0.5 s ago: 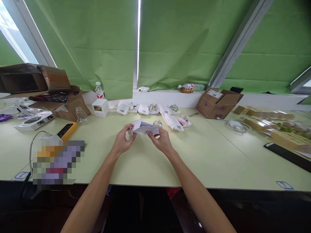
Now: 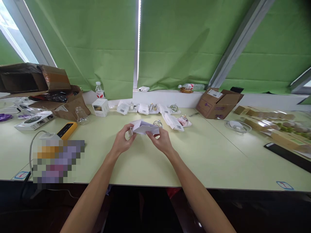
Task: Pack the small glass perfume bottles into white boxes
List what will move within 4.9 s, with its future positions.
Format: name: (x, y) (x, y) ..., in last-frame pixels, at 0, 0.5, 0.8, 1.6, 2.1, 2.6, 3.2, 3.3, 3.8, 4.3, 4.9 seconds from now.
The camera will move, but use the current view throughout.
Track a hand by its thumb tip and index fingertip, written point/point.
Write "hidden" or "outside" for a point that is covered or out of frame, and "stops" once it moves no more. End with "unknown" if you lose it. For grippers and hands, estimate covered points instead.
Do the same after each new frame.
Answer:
white printed carton: (136, 129) (138, 129) (138, 129) (139, 129) (140, 130) (140, 129) (142, 132) (141, 132) (142, 134) (139, 140) (141, 140)
white folded cardboard insert: (145, 128) (146, 127) (145, 127) (143, 130) (142, 131) (142, 127) (146, 132) (146, 130) (145, 130) (137, 120) (141, 124)
left hand: (136, 135)/(135, 127) (137, 135)/(136, 126) (138, 136)/(136, 125) (139, 136)/(139, 129) (138, 134)/(139, 129) (138, 133)/(137, 129) (140, 138)/(140, 131) (140, 139)/(140, 131) (140, 135)/(140, 131) (134, 130)/(134, 128) (138, 132)/(137, 129)
right hand: (148, 133)/(149, 133) (149, 132)/(149, 129) (149, 132)/(149, 131) (150, 133)/(146, 127) (147, 135)/(144, 128) (150, 132)/(147, 131) (151, 132)/(147, 130) (151, 131)/(148, 130) (148, 133)/(147, 132) (143, 140)/(145, 126) (142, 138)/(145, 131)

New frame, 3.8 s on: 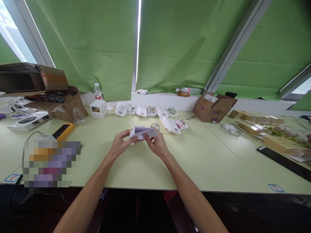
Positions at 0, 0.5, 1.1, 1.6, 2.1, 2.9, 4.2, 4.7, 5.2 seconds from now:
white printed carton: (139, 137) (137, 142) (137, 143) (138, 143) (141, 143) (142, 144) (144, 143) (143, 142) (139, 139)
white folded cardboard insert: (143, 132) (135, 122) (138, 126) (139, 123) (143, 124) (143, 125) (143, 132) hidden hidden
left hand: (137, 137)/(137, 133) (132, 132)/(131, 130) (136, 134)/(134, 131) (137, 133)/(137, 131) (132, 131)/(137, 129) (135, 133)/(137, 129) (137, 136)/(138, 133) (141, 141)/(138, 131) (136, 138)/(136, 133)
right hand: (146, 135)/(144, 135) (140, 142)/(142, 128) (140, 140)/(142, 133) (144, 136)/(143, 130) (147, 132)/(145, 131) (148, 132)/(146, 131) (151, 131)/(149, 127) (149, 132)/(149, 134) (146, 136)/(143, 133)

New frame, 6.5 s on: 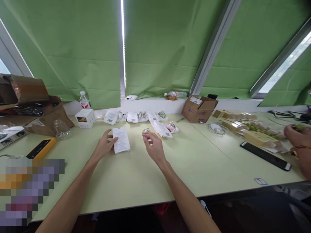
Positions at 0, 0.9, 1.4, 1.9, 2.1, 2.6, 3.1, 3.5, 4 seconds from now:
white printed carton: (121, 140) (113, 142) stops
small round glass perfume bottle: (146, 133) (146, 134) (141, 135) (141, 136) (141, 135) (139, 136) stops
left hand: (118, 138)/(112, 130) (110, 137)/(106, 130) (128, 146)/(131, 141) (142, 139)/(138, 129) (141, 137)/(139, 133) (138, 139)/(138, 137) stops
right hand: (145, 137)/(142, 136) (148, 135)/(150, 132) (147, 136)/(144, 129) (150, 142)/(150, 141) (149, 143)/(148, 142) (146, 142)/(147, 144) (146, 143)/(145, 143) (146, 143)/(144, 141) (149, 139)/(148, 136)

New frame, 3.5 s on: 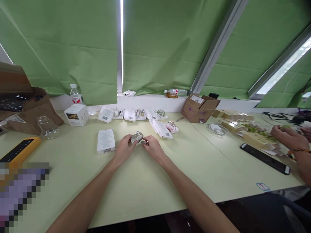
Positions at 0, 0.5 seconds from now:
right hand: (144, 144)/(143, 142) (148, 140)/(146, 136)

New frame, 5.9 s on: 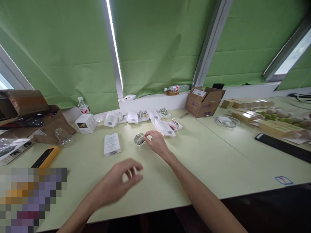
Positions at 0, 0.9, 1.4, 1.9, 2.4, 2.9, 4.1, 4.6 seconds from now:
small round glass perfume bottle: (139, 139) (138, 143) (139, 145) (139, 145) (138, 146) stops
small silver bottle cap: (149, 138) (145, 138) (144, 138) (142, 139) (142, 139) (141, 139) hidden hidden
left hand: (138, 176)/(141, 172) (138, 144)/(137, 141) (138, 146)/(139, 142) stops
right hand: (145, 138)/(145, 138) (142, 138)/(141, 138) (142, 136)/(140, 137) (141, 138)/(139, 137) (140, 139)/(138, 137) stops

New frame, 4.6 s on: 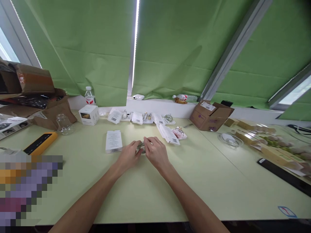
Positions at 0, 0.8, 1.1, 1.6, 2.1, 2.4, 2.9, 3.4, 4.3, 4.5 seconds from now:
small silver bottle cap: hidden hidden hidden (148, 142) (156, 141) (158, 142) (157, 145) (154, 143) (148, 140) (148, 139)
right hand: (147, 143)/(142, 139) (147, 143)/(145, 139) (147, 144)/(145, 139) (146, 142)/(145, 140) (154, 138)/(150, 138) (157, 140)/(155, 140) (158, 146)/(156, 145) (156, 142)/(154, 140) (153, 139)/(152, 136) (153, 139)/(151, 136)

